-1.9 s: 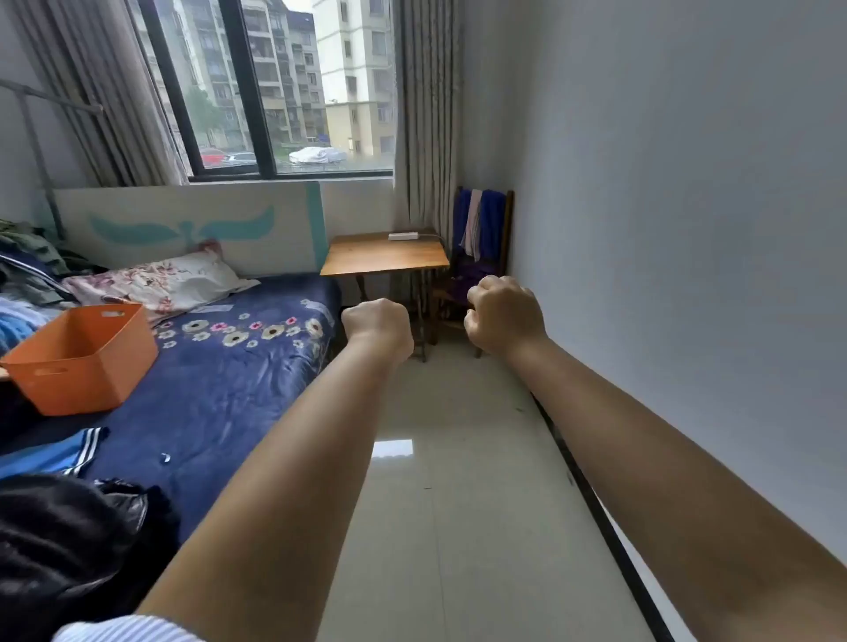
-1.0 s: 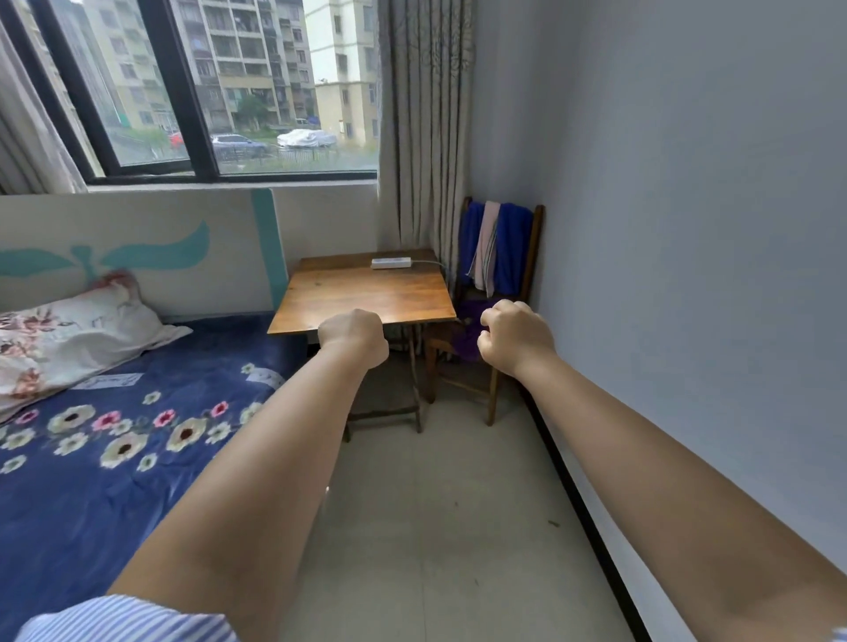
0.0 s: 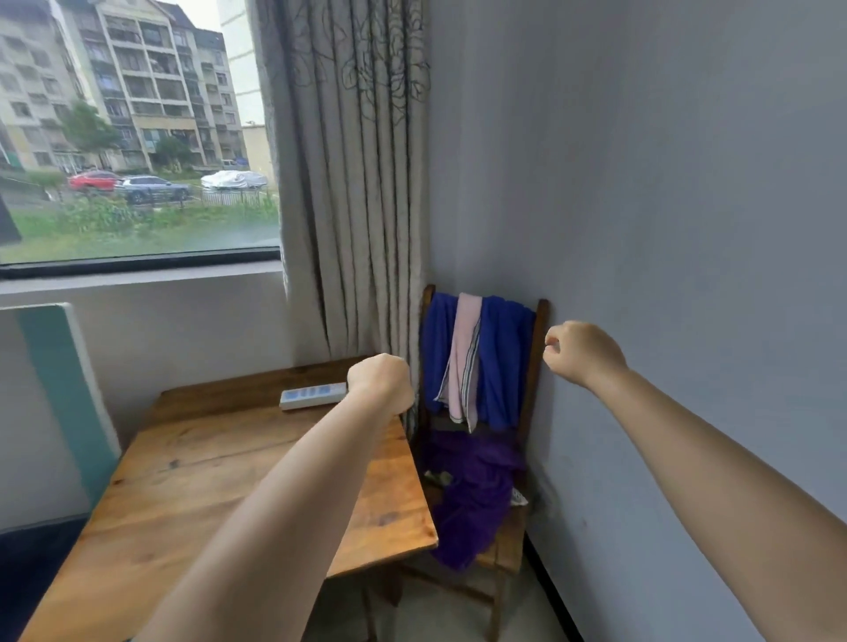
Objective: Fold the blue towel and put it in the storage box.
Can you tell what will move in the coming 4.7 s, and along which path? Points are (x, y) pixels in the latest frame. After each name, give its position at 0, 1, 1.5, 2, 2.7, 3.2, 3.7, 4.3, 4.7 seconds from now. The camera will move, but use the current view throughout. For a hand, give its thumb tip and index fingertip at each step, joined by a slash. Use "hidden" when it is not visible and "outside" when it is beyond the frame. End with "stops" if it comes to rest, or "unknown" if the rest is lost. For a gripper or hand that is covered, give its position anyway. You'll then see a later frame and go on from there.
blue towel: (504, 360) (504, 360) (502, 351) (497, 324) (314, 325) (243, 451) (228, 462) (244, 514) (247, 514)
left hand: (400, 379)/(396, 382) (487, 300)/(479, 304) (487, 305)/(485, 307) (479, 272)/(482, 272) (280, 280)/(281, 282) (137, 409)/(150, 402) (124, 395)/(130, 391) (123, 522)/(121, 519) (124, 541)/(120, 543)
right hand: (557, 343)/(553, 347) (518, 304)/(520, 307) (519, 308)/(519, 313) (516, 280)/(518, 275) (334, 267)/(336, 265) (260, 354)/(258, 355) (235, 388)/(234, 390) (241, 473)/(246, 471) (197, 511)/(215, 510)

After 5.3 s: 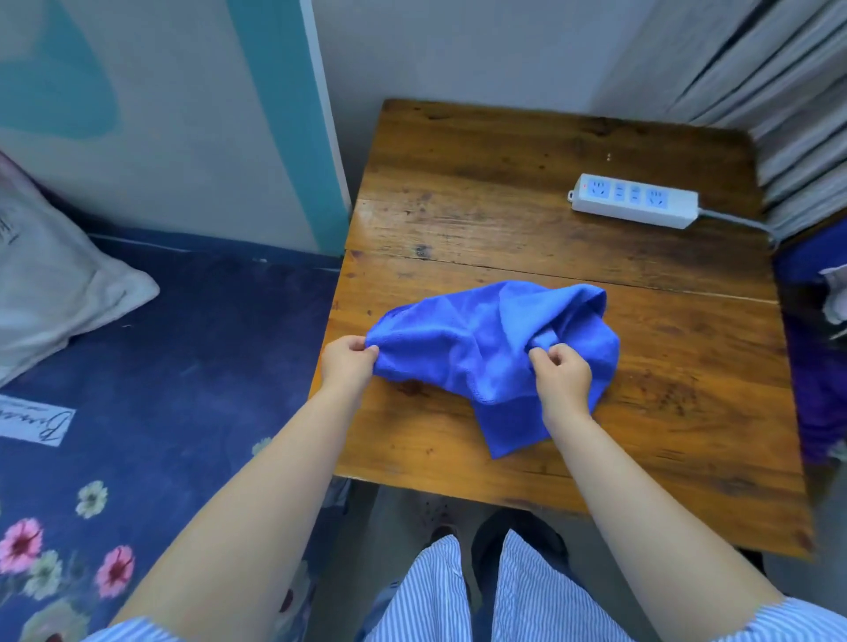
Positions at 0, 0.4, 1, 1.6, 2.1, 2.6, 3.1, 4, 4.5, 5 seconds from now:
blue towel: (496, 355) (526, 350) (528, 231) (501, 133) (483, 316) (490, 363) (493, 361) (492, 352) (496, 357) (495, 359)
left hand: (372, 350)/(380, 350) (371, 281)/(383, 283) outside (350, 78)/(371, 92) (377, 375)/(376, 380) (369, 433)/(366, 432) (399, 266)/(394, 261) (423, 252)/(418, 252) (407, 256)/(396, 258) (392, 250)/(386, 254)
right hand: (533, 357)/(552, 371) (689, 308)/(700, 301) (767, 22)/(759, 6) (649, 110)/(636, 107) (591, 382)/(585, 386) (605, 414)/(603, 422) (569, 256)/(564, 258) (571, 252)/(567, 252) (583, 245)/(579, 250) (592, 247)/(589, 254)

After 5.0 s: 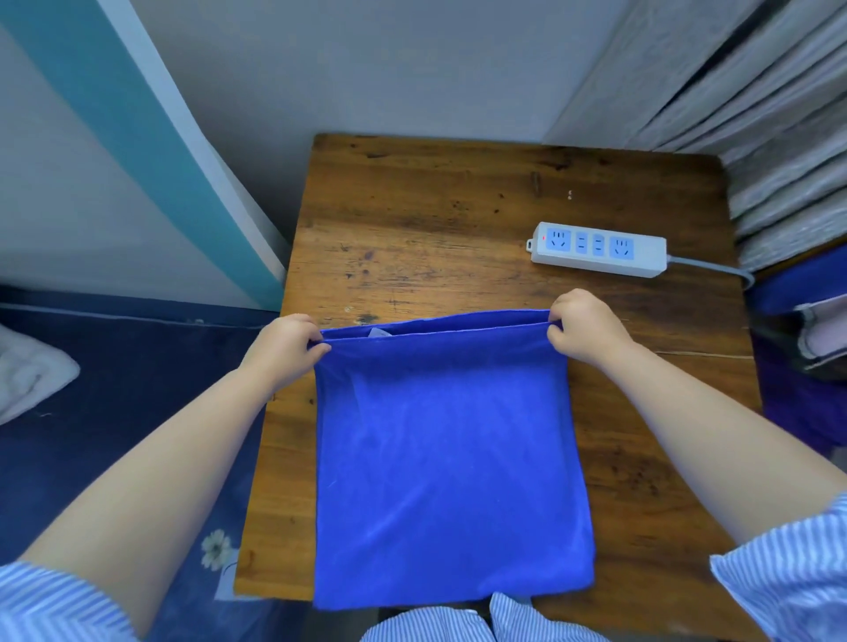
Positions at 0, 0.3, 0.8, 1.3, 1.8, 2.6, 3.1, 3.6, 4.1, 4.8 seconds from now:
blue towel: (450, 461) (449, 463) (444, 486) (420, 500) (415, 419) (462, 233) (440, 271) (393, 167) (403, 398) (406, 418)
left hand: (326, 338)/(321, 339) (310, 338)/(303, 339) (311, 360)/(296, 358) (260, 347)/(246, 355) (178, 229)/(144, 254) outside (78, 15)/(96, 65) (15, 38)/(53, 63) (246, 470)/(244, 472) (271, 535)/(284, 520)
right hand: (551, 321)/(550, 324) (557, 321)/(559, 328) (575, 365)/(567, 362) (584, 363)/(601, 381) (698, 300)/(724, 335) outside (839, 94)/(773, 85) (750, 44)/(713, 46) (545, 477)/(539, 462) (552, 608)/(540, 583)

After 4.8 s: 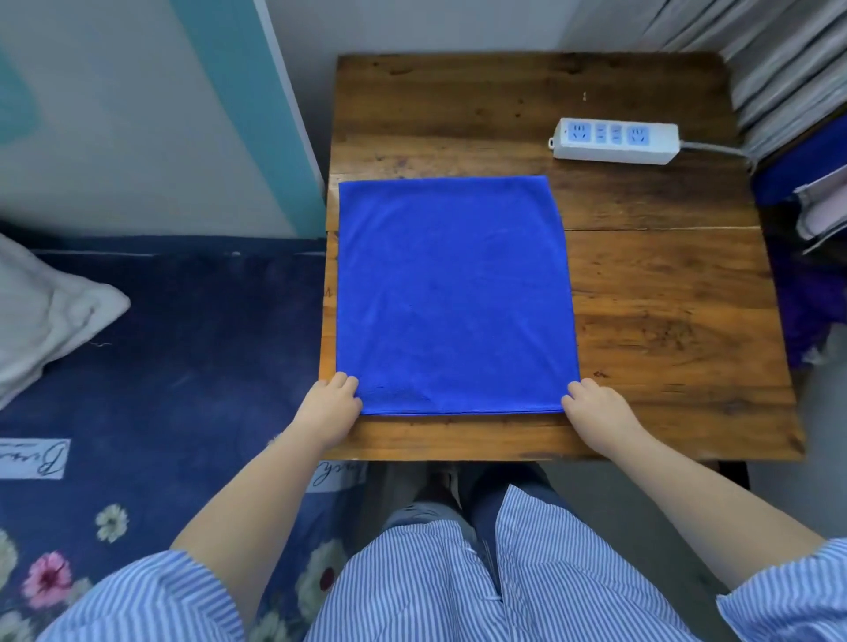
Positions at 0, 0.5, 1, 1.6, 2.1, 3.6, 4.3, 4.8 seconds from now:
blue towel: (455, 297) (461, 293) (459, 301) (459, 297) (457, 296) (451, 308) (462, 225) (460, 258)
left hand: (343, 407)/(351, 399) (423, 285)/(410, 289) (464, 214)/(444, 188) (463, 217)/(441, 191) (462, 215)/(441, 188) (380, 205)/(372, 180) (342, 109)/(352, 106) (322, 260)/(332, 257)
right hand: (599, 440)/(588, 419) (557, 275)/(573, 292) (558, 191)/(548, 191) (571, 187)/(563, 193) (552, 190)/(547, 192) (551, 196)/(542, 161) (594, 117)/(592, 110) (592, 275)/(587, 270)

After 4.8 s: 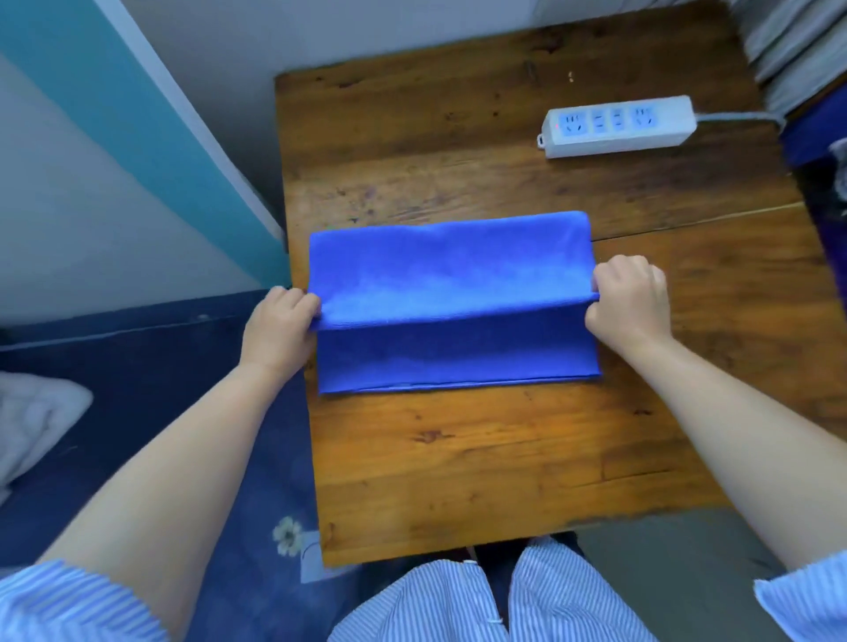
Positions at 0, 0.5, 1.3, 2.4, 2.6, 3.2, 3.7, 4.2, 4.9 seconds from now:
blue towel: (454, 299) (453, 309) (451, 320) (453, 327) (453, 327) (453, 327) (452, 322) (468, 304) (397, 300)
left hand: (291, 332)/(302, 328) (281, 393)/(301, 386) (296, 407)/(311, 401) (421, 293)/(411, 256) (404, 300)/(383, 262) (358, 293)/(312, 266) (453, 316)/(430, 275) (466, 298)/(440, 257) (314, 354)/(322, 336)
right hand: (617, 299)/(609, 293) (618, 367)/(612, 354) (620, 382)/(611, 380) (451, 293)/(447, 254) (482, 283)/(485, 243) (579, 275)/(609, 247) (554, 334)/(600, 310) (564, 299)/(580, 286) (358, 315)/(361, 304)

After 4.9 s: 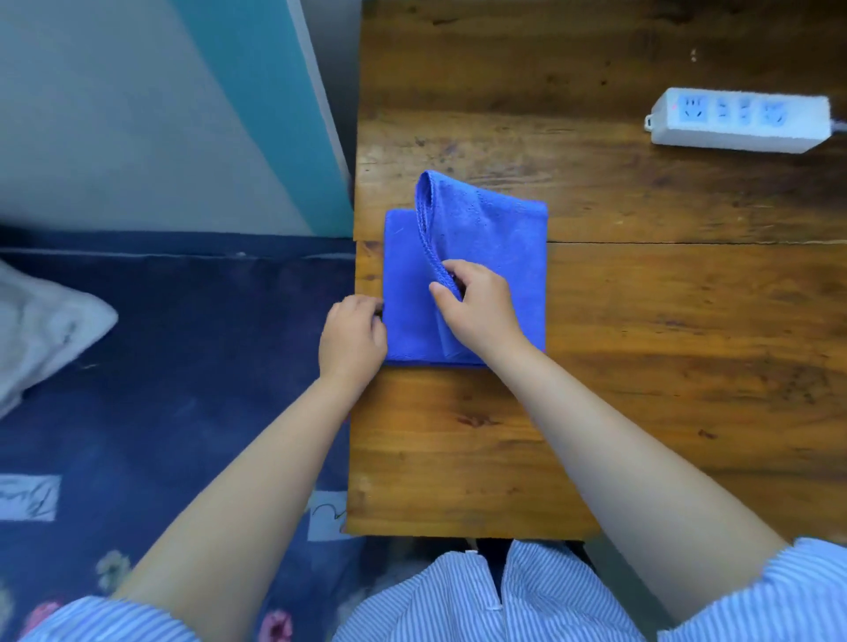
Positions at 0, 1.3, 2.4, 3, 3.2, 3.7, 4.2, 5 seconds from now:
blue towel: (466, 271) (457, 283) (463, 296) outside outside hidden hidden outside
left hand: (369, 314)/(378, 296) (396, 332)/(393, 292) (405, 409)/(421, 379) outside outside unknown
right hand: (433, 279)/(434, 268) (492, 256)/(495, 219) (540, 351)/(514, 330) (315, 637)/(236, 628) outside unknown

